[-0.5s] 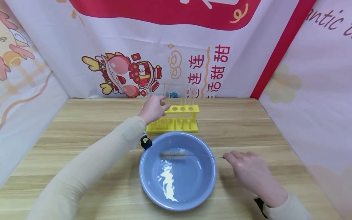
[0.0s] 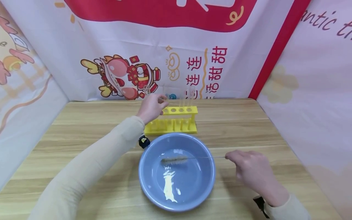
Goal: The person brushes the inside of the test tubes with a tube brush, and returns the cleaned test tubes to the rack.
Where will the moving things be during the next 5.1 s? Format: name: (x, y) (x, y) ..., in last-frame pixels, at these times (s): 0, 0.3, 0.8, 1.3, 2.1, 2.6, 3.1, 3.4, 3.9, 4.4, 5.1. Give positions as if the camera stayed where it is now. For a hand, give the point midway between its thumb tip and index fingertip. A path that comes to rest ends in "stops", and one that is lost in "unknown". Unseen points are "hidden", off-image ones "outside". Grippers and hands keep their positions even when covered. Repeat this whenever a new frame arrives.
wire-handled tube brush: (195, 158) (199, 154) (209, 148) (213, 146) (208, 148) (195, 155) (186, 158) (178, 160) (171, 161) (164, 165) (163, 168)
clear glass test tube: (165, 103) (163, 95) (158, 81) (149, 128) (138, 145) (136, 150) (134, 154) (136, 157) (144, 161) (154, 165) (157, 167)
left hand: (166, 101) (166, 94) (160, 87) (146, 131) (138, 146) (140, 153) (141, 156) (143, 160) (151, 164) (159, 165) (162, 168)
right hand: (230, 157) (236, 155) (248, 155) (253, 154) (247, 155) (235, 159) (229, 162) (225, 163) (214, 163) (203, 167) (200, 163)

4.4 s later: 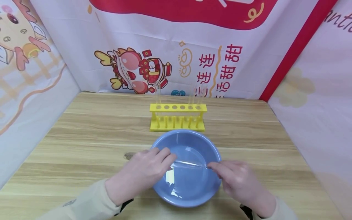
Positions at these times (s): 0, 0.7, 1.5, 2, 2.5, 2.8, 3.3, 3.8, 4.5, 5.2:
wire-handled tube brush: (174, 161) (174, 164) (174, 162) (175, 161) (177, 160) (180, 158) (185, 158) (190, 159) (194, 159) (193, 155)
clear glass test tube: (164, 160) (166, 163) (164, 161) (160, 159) (157, 158) (155, 155) (151, 153) (149, 152) (148, 152) (145, 151)
left hand: (169, 161) (171, 164) (166, 164) (163, 161) (161, 160) (159, 158) (155, 157) (152, 155) (150, 154) (149, 152)
right hand: (213, 166) (212, 162) (213, 162) (216, 162) (217, 163) (225, 162) (231, 165) (234, 167) (239, 168) (240, 158)

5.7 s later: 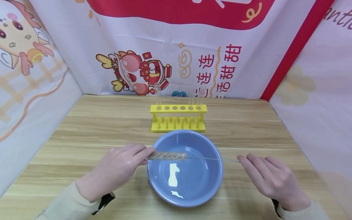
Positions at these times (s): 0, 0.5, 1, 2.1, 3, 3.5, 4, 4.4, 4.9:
wire-handled tube brush: (193, 158) (193, 158) (186, 158) (173, 160) (172, 158) (173, 160) (175, 159) (179, 159) (186, 157)
clear glass test tube: (147, 155) (146, 154) (151, 156) (162, 158) (163, 158) (162, 160) (156, 157) (153, 155) (150, 152)
left hand: (149, 156) (150, 156) (153, 155) (163, 160) (164, 161) (162, 162) (157, 158) (155, 158) (152, 155)
right hand: (242, 157) (242, 159) (233, 161) (216, 168) (210, 157) (213, 157) (217, 159) (225, 161) (234, 164)

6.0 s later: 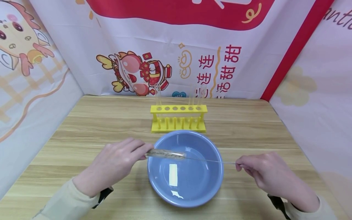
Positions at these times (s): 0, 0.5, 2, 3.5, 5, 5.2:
wire-handled tube brush: (193, 158) (194, 160) (191, 160) (172, 161) (172, 158) (172, 155)
clear glass test tube: (146, 151) (146, 152) (146, 157) (160, 159) (159, 158) (156, 153)
left hand: (148, 154) (147, 154) (150, 156) (163, 161) (159, 161) (156, 157)
right hand: (241, 166) (240, 166) (237, 161) (211, 167) (212, 155) (212, 155)

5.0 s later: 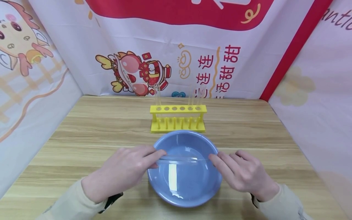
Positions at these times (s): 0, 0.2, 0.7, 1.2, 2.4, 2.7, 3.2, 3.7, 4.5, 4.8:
wire-handled tube brush: (172, 158) (172, 155) (174, 154) (178, 153) (186, 151) (186, 151) (186, 150) (189, 151) (206, 154) (214, 155)
clear glass test tube: (159, 158) (155, 153) (150, 150) (149, 148) (144, 144) (143, 144) (140, 142) (136, 141) (125, 138) (124, 138)
left hand: (159, 161) (156, 157) (152, 153) (150, 150) (148, 145) (146, 144) (140, 142) (138, 142) (129, 139) (124, 136)
right hand: (212, 155) (212, 155) (213, 158) (218, 159) (226, 160) (226, 159) (227, 158) (229, 159) (241, 158) (249, 161)

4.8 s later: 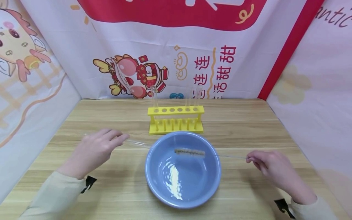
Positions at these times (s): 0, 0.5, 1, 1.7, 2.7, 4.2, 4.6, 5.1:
wire-handled tube brush: (212, 155) (213, 156) (216, 160) (213, 161) (213, 162) (213, 163) (212, 163) (209, 155)
clear glass test tube: (121, 140) (149, 125) (167, 89) (174, 89) (174, 102) stops
clear glass test tube: (188, 106) (188, 106) (188, 106) (188, 106) (188, 106) (188, 106) (188, 102) (190, 78)
left hand: (121, 138) (150, 127) (168, 90) (175, 90) (174, 102) (188, 96) (189, 94) (190, 68)
right hand: (246, 161) (248, 164) (249, 165) (248, 167) (248, 167) (248, 167) (248, 167) (240, 158)

